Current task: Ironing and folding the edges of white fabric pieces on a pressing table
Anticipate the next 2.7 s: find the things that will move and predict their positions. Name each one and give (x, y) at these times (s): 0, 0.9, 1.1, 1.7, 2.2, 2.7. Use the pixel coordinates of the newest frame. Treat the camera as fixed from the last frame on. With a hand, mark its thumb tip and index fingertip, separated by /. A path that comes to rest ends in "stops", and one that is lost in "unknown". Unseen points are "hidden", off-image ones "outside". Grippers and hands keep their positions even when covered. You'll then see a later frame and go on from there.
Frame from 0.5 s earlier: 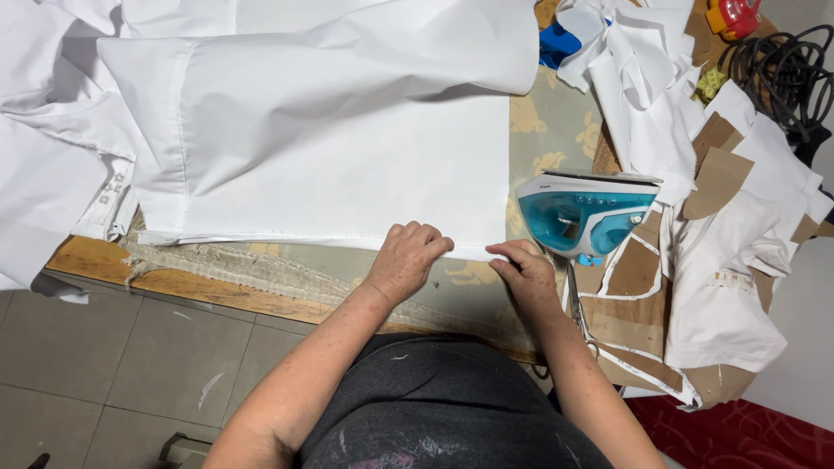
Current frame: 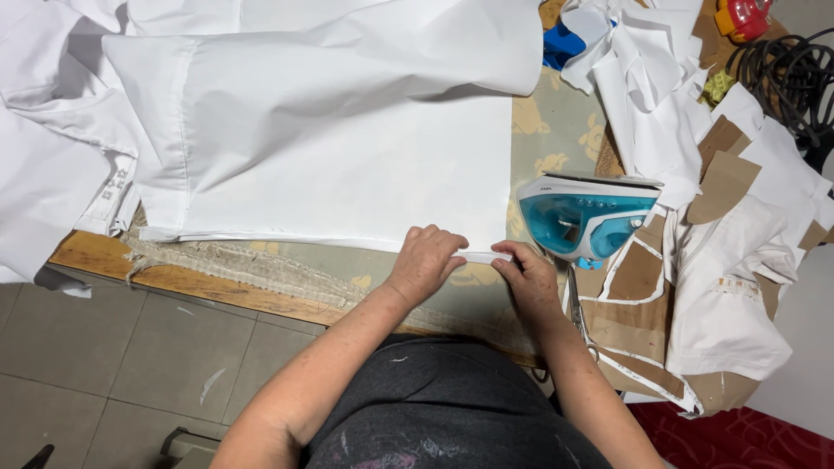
left hand: (465, 260)/(464, 244) (457, 251)/(463, 249) (455, 250)/(463, 248) (459, 258)/(457, 259) (457, 247)/(446, 250) (455, 247)/(441, 247)
right hand: (493, 261)/(493, 247) (495, 265)/(493, 258) (495, 264)/(495, 255) (495, 261)/(495, 255) (499, 257)/(499, 259) (501, 256)/(508, 264)

